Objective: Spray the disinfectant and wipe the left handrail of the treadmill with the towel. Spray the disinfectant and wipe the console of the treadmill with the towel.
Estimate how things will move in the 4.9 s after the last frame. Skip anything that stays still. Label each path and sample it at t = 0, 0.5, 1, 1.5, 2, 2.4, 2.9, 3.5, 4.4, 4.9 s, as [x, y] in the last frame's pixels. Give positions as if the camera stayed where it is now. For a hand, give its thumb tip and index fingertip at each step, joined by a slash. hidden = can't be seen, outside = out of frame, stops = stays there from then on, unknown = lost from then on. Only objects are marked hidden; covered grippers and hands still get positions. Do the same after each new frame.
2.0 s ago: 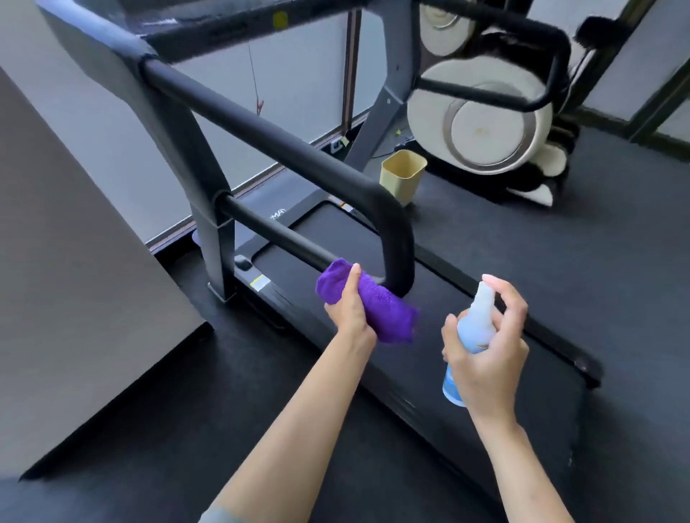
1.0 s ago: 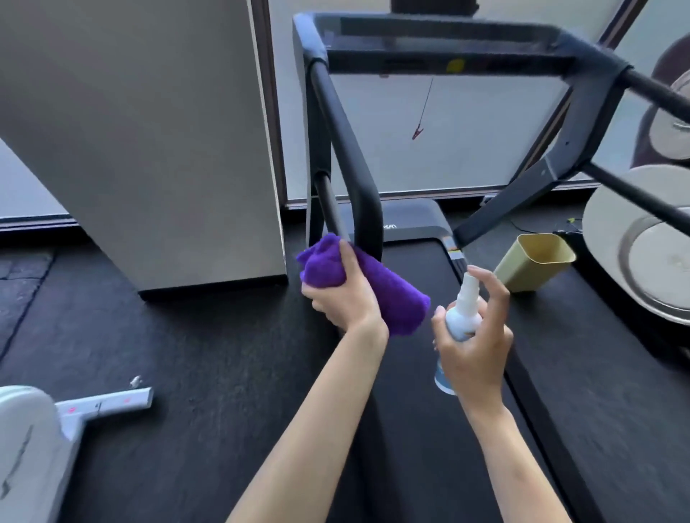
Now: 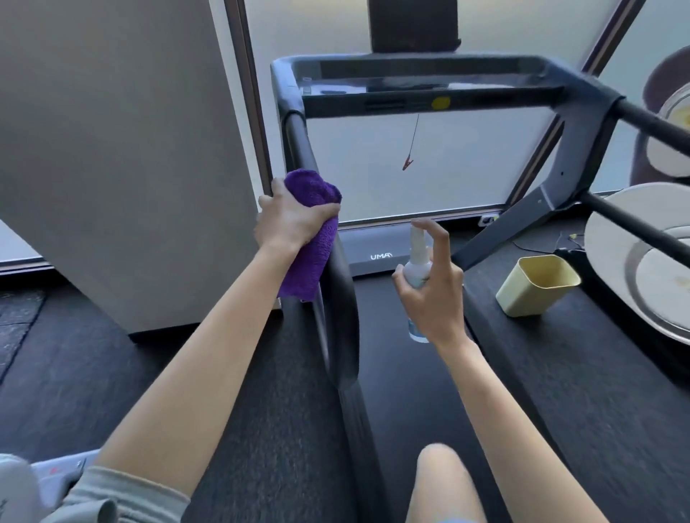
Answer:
purple towel: [309, 231] [297, 196] [299, 162] [298, 144] [299, 132] [300, 128] [301, 120] [278, 92] [282, 95] [277, 75]
small white and blue spray bottle: [418, 284] [379, 166] [369, 65] [343, 53] [329, 30] [328, 30] [324, 33] [331, 25] [324, 35] [347, 30]
left hand: [338, 200]/[286, 183] [327, 170]/[281, 158] [319, 127]/[273, 131] [308, 113]/[267, 120] [306, 108]/[267, 113] [308, 105]/[268, 109] [311, 97]/[270, 107] [280, 63]/[263, 72] [285, 66]/[261, 84] [288, 52]/[266, 60]
right hand: [404, 266]/[417, 224] [363, 163]/[363, 116] [357, 71]/[346, 23] [331, 63]/[314, 22] [320, 40]/[299, 7] [320, 35]/[297, 10] [318, 32]/[299, 12] [322, 29]/[303, 2] [315, 38]/[296, 13] [339, 34]/[323, 9]

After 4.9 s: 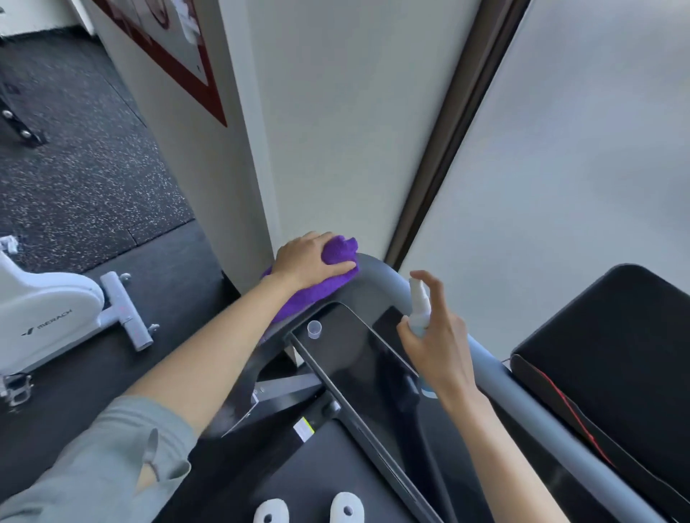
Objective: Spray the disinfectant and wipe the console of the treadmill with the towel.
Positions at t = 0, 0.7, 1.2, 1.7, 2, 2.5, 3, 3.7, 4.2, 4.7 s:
purple towel: [314, 277] [368, 273] [331, 269] [408, 296] [407, 318] [394, 295] [394, 297] [413, 326] [382, 336] [385, 362]
small white and blue spray bottle: [423, 332] [473, 367] [453, 383] [503, 415] [507, 426] [426, 415] [451, 429] [509, 495] [528, 496] [516, 473]
left hand: [356, 263]/[339, 242] [415, 279]/[407, 257] [379, 255]/[361, 240] [466, 317]/[453, 293] [458, 336]/[447, 304] [435, 315]/[438, 289] [441, 320]/[441, 292] [467, 351]/[463, 311] [421, 334]/[400, 300] [430, 371]/[417, 327]
right hand: [414, 321]/[413, 276] [461, 349]/[472, 305] [444, 361]/[456, 322] [487, 388]/[512, 347] [489, 396]/[517, 357] [414, 401]/[417, 353] [438, 420]/[443, 366] [484, 469]/[505, 427] [499, 468]/[522, 428] [486, 449]/[505, 410]

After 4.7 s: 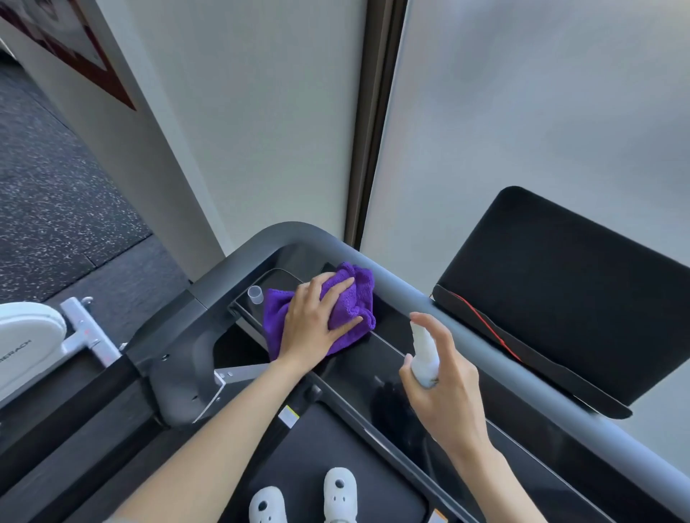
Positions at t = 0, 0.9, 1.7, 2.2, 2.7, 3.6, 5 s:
purple towel: [321, 312] [323, 327] [329, 333] [345, 345] [351, 350] [351, 350] [423, 402]
small white and blue spray bottle: [426, 372] [478, 454] [530, 521] outside outside outside outside
left hand: [360, 311]/[348, 277] [369, 335]/[360, 300] [371, 339]/[358, 307] [386, 352]/[377, 319] [395, 358]/[386, 326] [394, 358]/[385, 325] [474, 425]/[462, 379]
right hand: [406, 362]/[408, 319] [470, 441]/[489, 386] [519, 493]/[547, 454] outside outside outside outside

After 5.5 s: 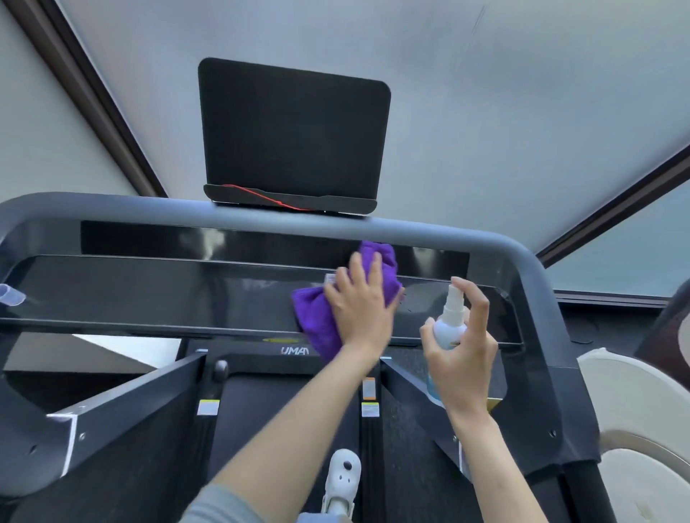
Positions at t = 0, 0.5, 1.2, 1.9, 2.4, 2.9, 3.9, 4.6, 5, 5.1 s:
purple towel: [349, 298] [309, 275] [369, 285] [411, 276] [461, 316] [436, 314] [425, 231] [450, 240] [450, 242] [431, 237]
small white and blue spray bottle: [446, 342] [455, 329] [545, 347] [557, 338] [590, 355] [577, 362] [563, 335] [568, 323] [582, 315] [586, 315]
left hand: [400, 295]/[372, 264] [347, 248]/[306, 227] [410, 275]/[389, 246] [447, 277]/[441, 244] [502, 333]/[496, 311] [479, 332]/[463, 312] [480, 216]/[452, 213] [505, 235]/[479, 228] [496, 240]/[474, 230] [478, 229]/[458, 218]
right hand: [430, 322]/[451, 283] [439, 309]/[462, 272] [527, 324]/[566, 294] [540, 316]/[581, 286] [571, 332]/[616, 302] [556, 335]/[604, 307] [537, 314]/[585, 281] [545, 303]/[588, 272] [565, 295]/[607, 265] [569, 295]/[613, 265]

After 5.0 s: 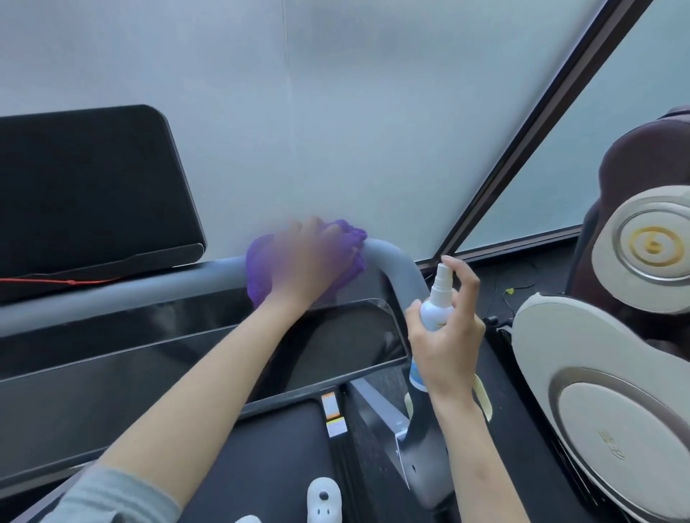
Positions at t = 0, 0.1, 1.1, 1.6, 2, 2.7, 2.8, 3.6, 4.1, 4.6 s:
purple towel: [305, 264] [284, 263] [165, 312] outside outside outside outside outside outside outside
small white and blue spray bottle: [433, 325] [437, 323] [351, 336] [212, 363] [78, 372] outside [7, 291] [101, 283] [92, 270] [137, 262]
left hand: [351, 250]/[331, 242] [331, 242]/[311, 233] [206, 294]/[193, 284] [21, 323]/outside outside [65, 384]/[37, 347] [65, 382]/[35, 347] [41, 353]/[20, 333] [13, 188]/outside [5, 171]/outside
right hand: [417, 302]/[442, 262] [421, 301]/[446, 261] [333, 310]/[344, 266] [199, 336]/[184, 285] [80, 340]/[48, 289] [6, 274]/outside [11, 250]/outside [104, 253]/[70, 197] [92, 248]/[57, 190] [133, 239]/[109, 180]

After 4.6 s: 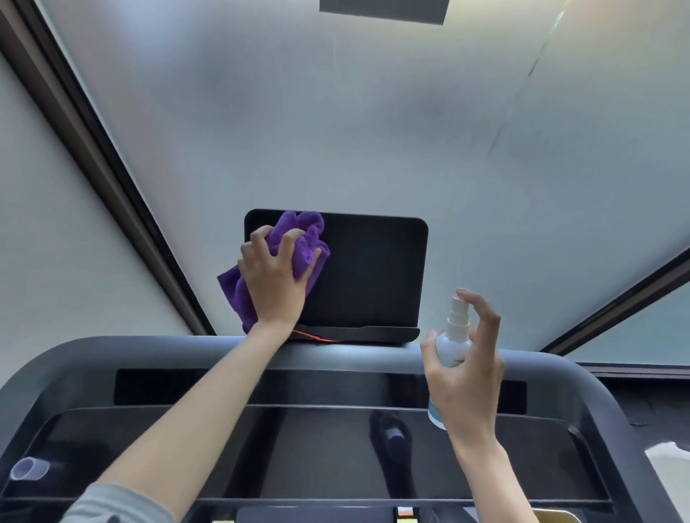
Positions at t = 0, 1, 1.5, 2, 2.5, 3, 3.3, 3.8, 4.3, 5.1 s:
purple towel: [276, 269] [336, 273] [374, 272] [286, 279] [284, 338] [343, 342] [246, 340] [238, 352] [291, 389] [446, 417]
small white and blue spray bottle: [451, 360] [456, 362] [477, 367] [475, 372] [432, 384] [436, 403] [433, 406] [430, 410] [456, 450] [672, 510]
left hand: [314, 249]/[296, 236] [374, 262]/[363, 247] [415, 262]/[404, 246] [324, 284]/[316, 264] [324, 321]/[306, 309] [369, 347]/[367, 330] [287, 320]/[273, 309] [276, 335]/[262, 321] [336, 385]/[329, 368] [488, 422]/[485, 402]
right hand: [430, 334]/[459, 298] [435, 336]/[465, 300] [455, 340]/[486, 307] [455, 344]/[488, 312] [414, 354]/[442, 321] [418, 371]/[446, 337] [413, 373]/[446, 339] [412, 376]/[442, 343] [443, 411]/[477, 381] [649, 471]/outside

